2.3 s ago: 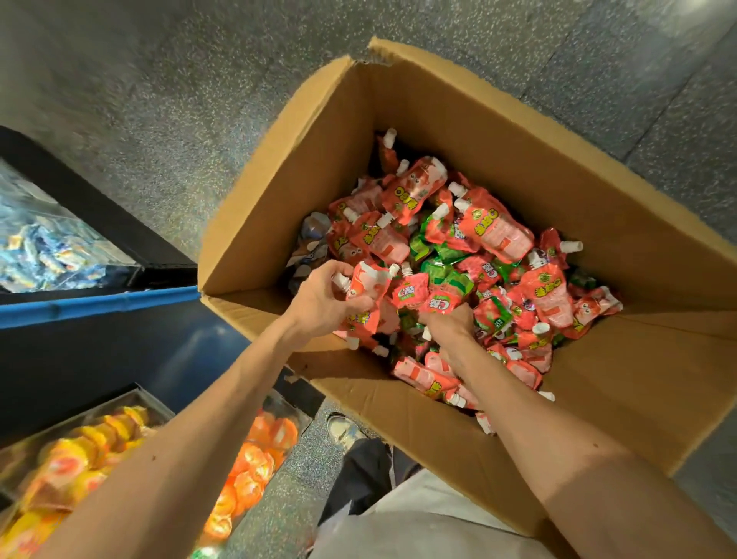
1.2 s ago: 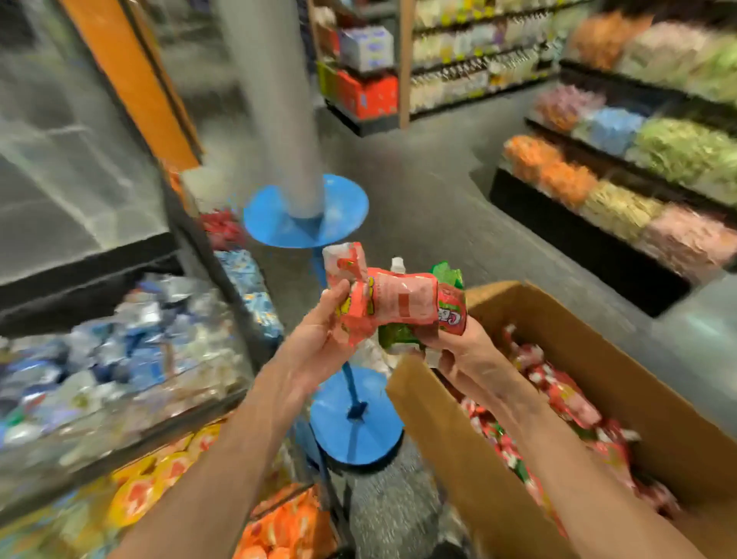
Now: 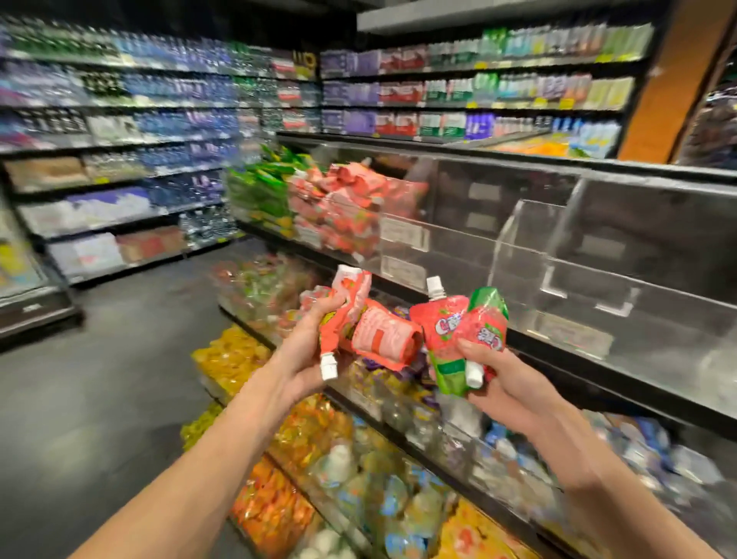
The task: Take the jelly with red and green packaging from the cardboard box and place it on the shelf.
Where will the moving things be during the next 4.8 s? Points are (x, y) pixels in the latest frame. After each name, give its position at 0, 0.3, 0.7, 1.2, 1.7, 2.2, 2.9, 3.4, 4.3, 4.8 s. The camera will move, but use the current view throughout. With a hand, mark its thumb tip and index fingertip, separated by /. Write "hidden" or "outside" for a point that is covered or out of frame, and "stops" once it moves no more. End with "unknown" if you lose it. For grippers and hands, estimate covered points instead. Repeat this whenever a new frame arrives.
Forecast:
pink jelly pouch: (343, 309) (296, 260) (287, 239) (301, 207) (344, 154) (370, 179) hidden hidden hidden hidden
pink jelly pouch: (385, 337) (322, 290) (280, 252) (292, 211) (380, 198) (333, 180) (312, 168) (303, 163) (318, 158) hidden
red and green jelly pouch: (443, 339) (338, 278) (267, 233) (301, 212) (397, 208) (336, 185) (302, 167) (313, 175) (298, 170) (350, 215)
red and green jelly pouch: (484, 328) (370, 269) (297, 228) (330, 206) (429, 200) (360, 180) (325, 166) (339, 168) (324, 169) (388, 215)
left hand: (348, 301)/(369, 304) (300, 251)/(314, 259) (290, 227)/(297, 228) (306, 198)/(306, 164) (344, 160)/(348, 138) (373, 181)/(385, 164) (311, 177)/(323, 171) (299, 174)/(311, 147) (315, 156)/(325, 145) (364, 219)/(367, 214)
right hand: (467, 359)/(436, 335) (341, 291)/(338, 284) (266, 244)/(280, 244) (293, 217)/(319, 219) (406, 220)/(386, 210) (333, 191)/(354, 191) (302, 168)/(320, 169) (317, 173)/(319, 172) (299, 168)/(315, 172) (350, 226)/(364, 219)

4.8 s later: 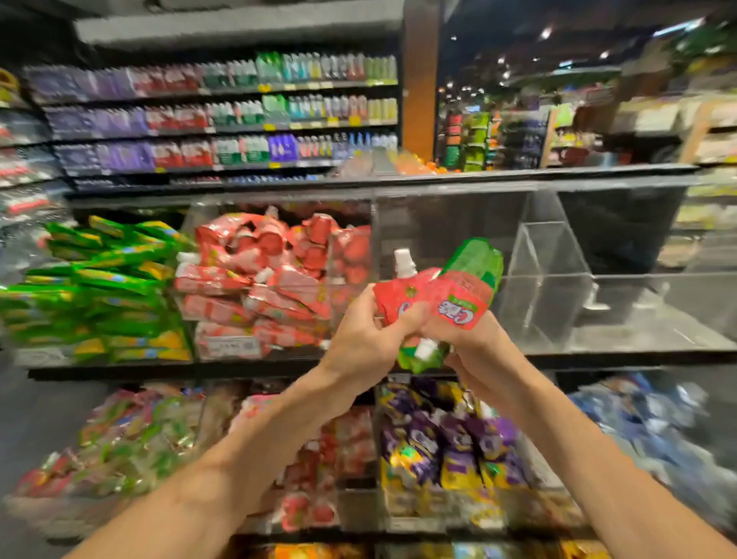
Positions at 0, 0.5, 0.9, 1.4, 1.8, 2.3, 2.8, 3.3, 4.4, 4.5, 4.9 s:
red and green jelly pouch: (408, 309) (662, 434) outside (662, 218) (618, 255) (562, 289) (560, 305) (572, 303) stops
red and green jelly pouch: (464, 290) outside outside (713, 211) (643, 235) (597, 275) (578, 302) (591, 300) stops
left hand: (428, 307)/(416, 296) (697, 425)/(681, 410) (727, 312)/outside (671, 215)/(630, 194) (630, 262)/(618, 246) (575, 295)/(561, 282) (570, 317)/(548, 293) (593, 261)/(580, 255) outside outside outside
right hand: (409, 324)/(403, 303) (733, 431)/(729, 437) outside outside/(730, 193) (657, 253)/(658, 240) (625, 290)/(614, 271) (600, 310)/(597, 305) (601, 278)/(586, 274) outside outside outside

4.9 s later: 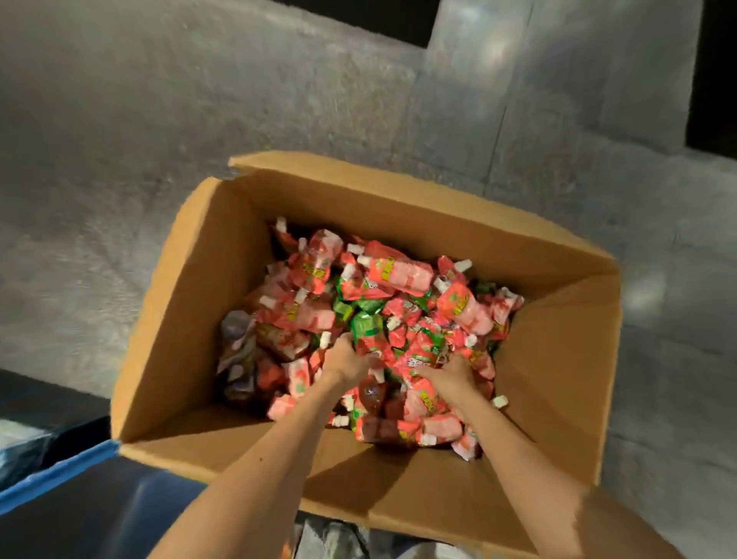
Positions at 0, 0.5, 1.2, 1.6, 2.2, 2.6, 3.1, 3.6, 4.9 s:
red and green jelly pouch: hidden (370, 364) (337, 387) (316, 384) (89, 500) hidden hidden hidden hidden
red and green jelly pouch: hidden hidden (344, 349) (341, 372) (214, 382) hidden hidden hidden hidden
pink jelly pouch: hidden hidden hidden (392, 405) (262, 369) hidden hidden hidden hidden
pink jelly pouch: (424, 398) (424, 398) (403, 413) (419, 428) (313, 369) hidden hidden hidden hidden
left hand: (378, 355)/(357, 343) (383, 336)/(375, 342) (355, 372)/(349, 373) (328, 362)/(340, 364) (114, 452)/(207, 375) unknown
right hand: (412, 369)/(439, 361) (417, 356)/(427, 363) (381, 448)/(392, 398) (404, 406)/(409, 410) (313, 341)/(308, 365) unknown

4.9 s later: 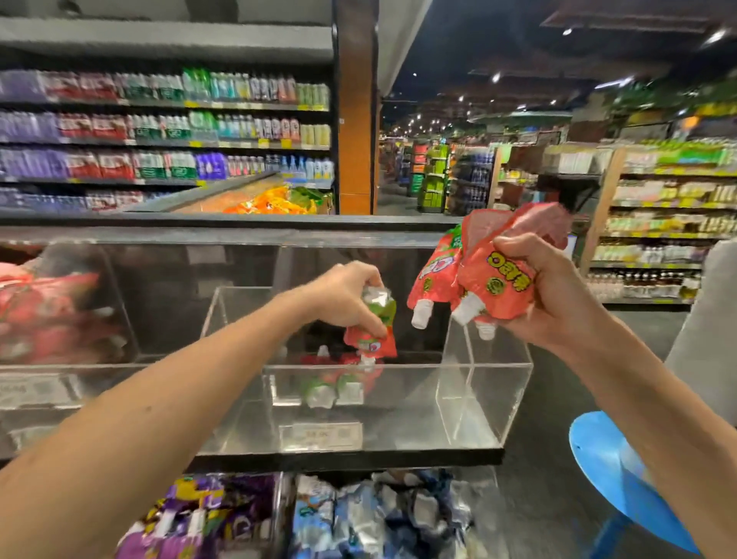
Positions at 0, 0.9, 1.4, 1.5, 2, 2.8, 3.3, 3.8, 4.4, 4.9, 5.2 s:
red and green jelly pouch: (372, 324) (398, 378) (394, 378) (394, 378) (394, 378) (394, 378) (394, 378) (394, 378) (394, 378) hidden hidden
red and green jelly pouch: (439, 273) (461, 283) (431, 302) (423, 309) (415, 290) (436, 358) (436, 387) hidden hidden hidden hidden
pink jelly pouch: (484, 240) (491, 255) (467, 257) (461, 262) (518, 237) (517, 264) (428, 283) (39, 448) outside outside outside
pink jelly pouch: (510, 263) (520, 277) (500, 280) (497, 282) (549, 265) (550, 287) (468, 311) (117, 448) outside outside outside
left hand: (389, 336)/(381, 297) (419, 382)/(403, 378) (435, 257)/(437, 280) (425, 270)/(425, 287) (420, 281)/(431, 255) (426, 376)/(447, 362) (386, 258)/(393, 253) (73, 419)/(80, 404) outside outside outside
right hand: (496, 245)/(469, 240) (504, 259)/(497, 256) (489, 267)/(468, 271) (485, 273)/(450, 274) (547, 249)/(483, 239) (543, 274)/(484, 271) (441, 295)/(415, 290) (49, 461)/(53, 428) outside outside outside

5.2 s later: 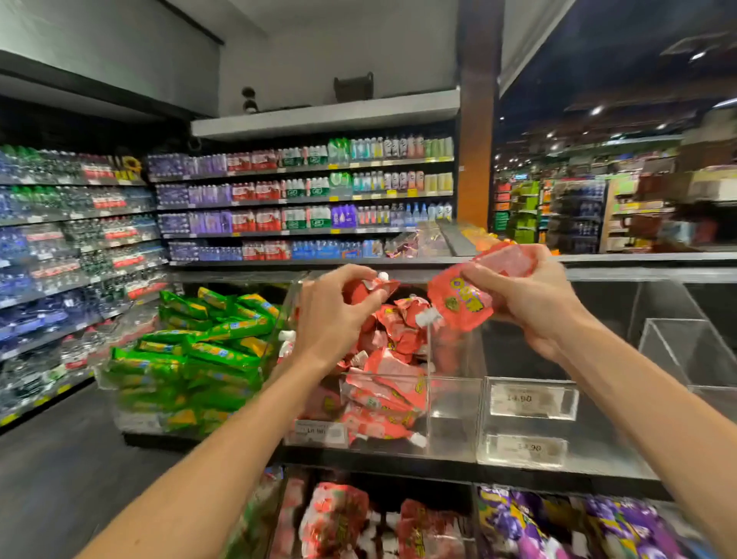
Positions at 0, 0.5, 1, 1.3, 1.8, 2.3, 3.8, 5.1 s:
pink jelly pouch: (371, 295) (397, 309) hidden hidden hidden hidden hidden hidden
pink jelly pouch: (474, 288) (495, 272) (450, 294) (442, 298) (447, 314) hidden hidden hidden
left hand: (389, 292)/(380, 281) (410, 314)/(399, 298) (453, 291)/(447, 284) (435, 289)/(432, 301) (441, 301)/(441, 298) (519, 350)/(512, 318) unknown
right hand: (461, 269)/(494, 250) (470, 272)/(519, 242) (445, 305)/(447, 279) (443, 298)/(439, 283) (452, 302)/(455, 302) (567, 386)/(569, 339) unknown

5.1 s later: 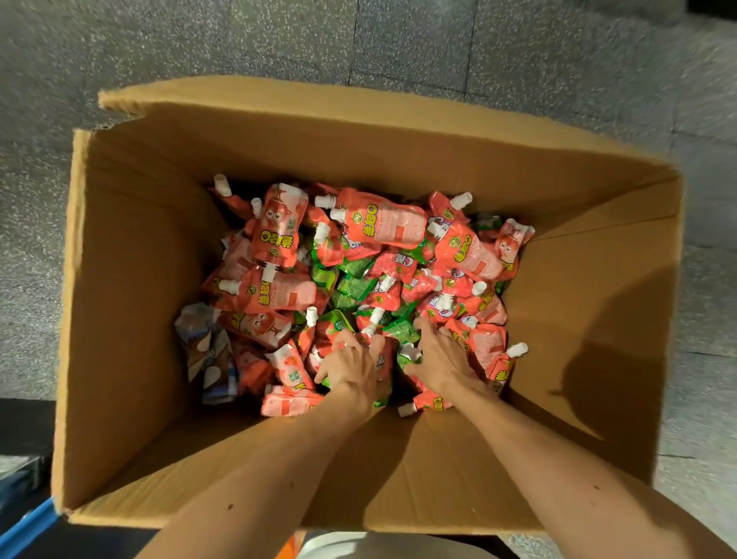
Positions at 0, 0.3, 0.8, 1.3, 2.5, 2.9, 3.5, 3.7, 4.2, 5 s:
red and green jelly pouch: hidden hidden (348, 353) (333, 362) hidden hidden hidden hidden hidden hidden
left hand: (384, 383)/(363, 342) (366, 380)/(369, 335) (377, 387)/(374, 358) (353, 371)/(347, 356) unknown
right hand: (406, 367)/(416, 325) (412, 359)/(399, 316) (411, 370)/(395, 327) (386, 352)/(411, 301) unknown

